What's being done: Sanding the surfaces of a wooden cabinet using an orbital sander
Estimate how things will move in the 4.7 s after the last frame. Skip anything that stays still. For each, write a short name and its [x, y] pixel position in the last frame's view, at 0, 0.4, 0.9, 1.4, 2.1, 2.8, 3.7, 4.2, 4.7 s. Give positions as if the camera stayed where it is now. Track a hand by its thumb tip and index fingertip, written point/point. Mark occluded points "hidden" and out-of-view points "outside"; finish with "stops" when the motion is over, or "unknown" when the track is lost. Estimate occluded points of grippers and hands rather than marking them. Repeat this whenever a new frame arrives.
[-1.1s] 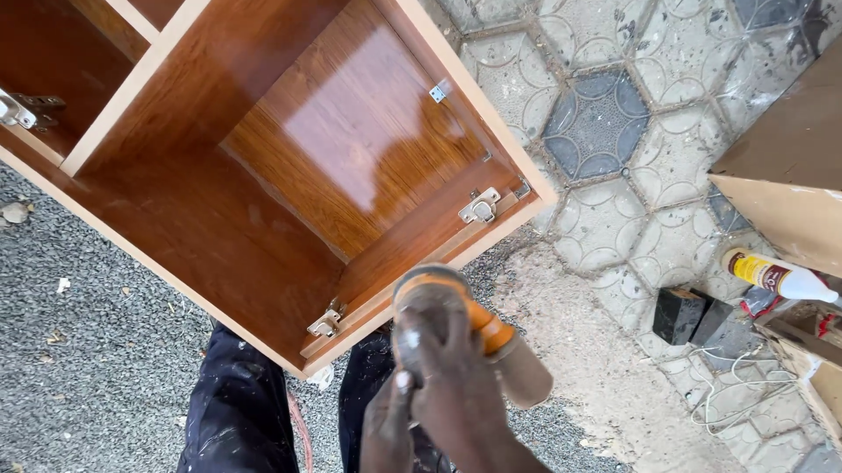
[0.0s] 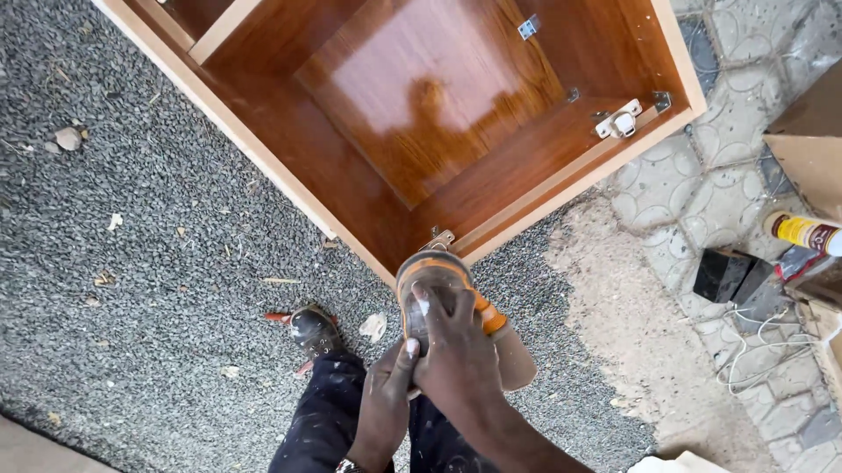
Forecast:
orange and black orbital sander: [450, 313] [501, 287] [700, 147] [570, 228] [461, 319] [671, 181] [656, 157] [448, 312] [343, 281]
left hand: [413, 343]/[430, 365] [483, 310]/[501, 306] [649, 152]/[631, 182] [516, 264]/[506, 308] [466, 336]/[451, 355] [618, 189]/[666, 223] [607, 180]/[665, 207] [426, 320]/[457, 313] [319, 273]/[351, 294]
right hand: [428, 359]/[421, 286] [474, 324]/[493, 266] [682, 176]/[766, 110] [565, 249]/[637, 222] [477, 338]/[491, 320] [674, 213]/[749, 151] [646, 178]/[729, 86] [423, 348]/[460, 282] [295, 290]/[386, 263]

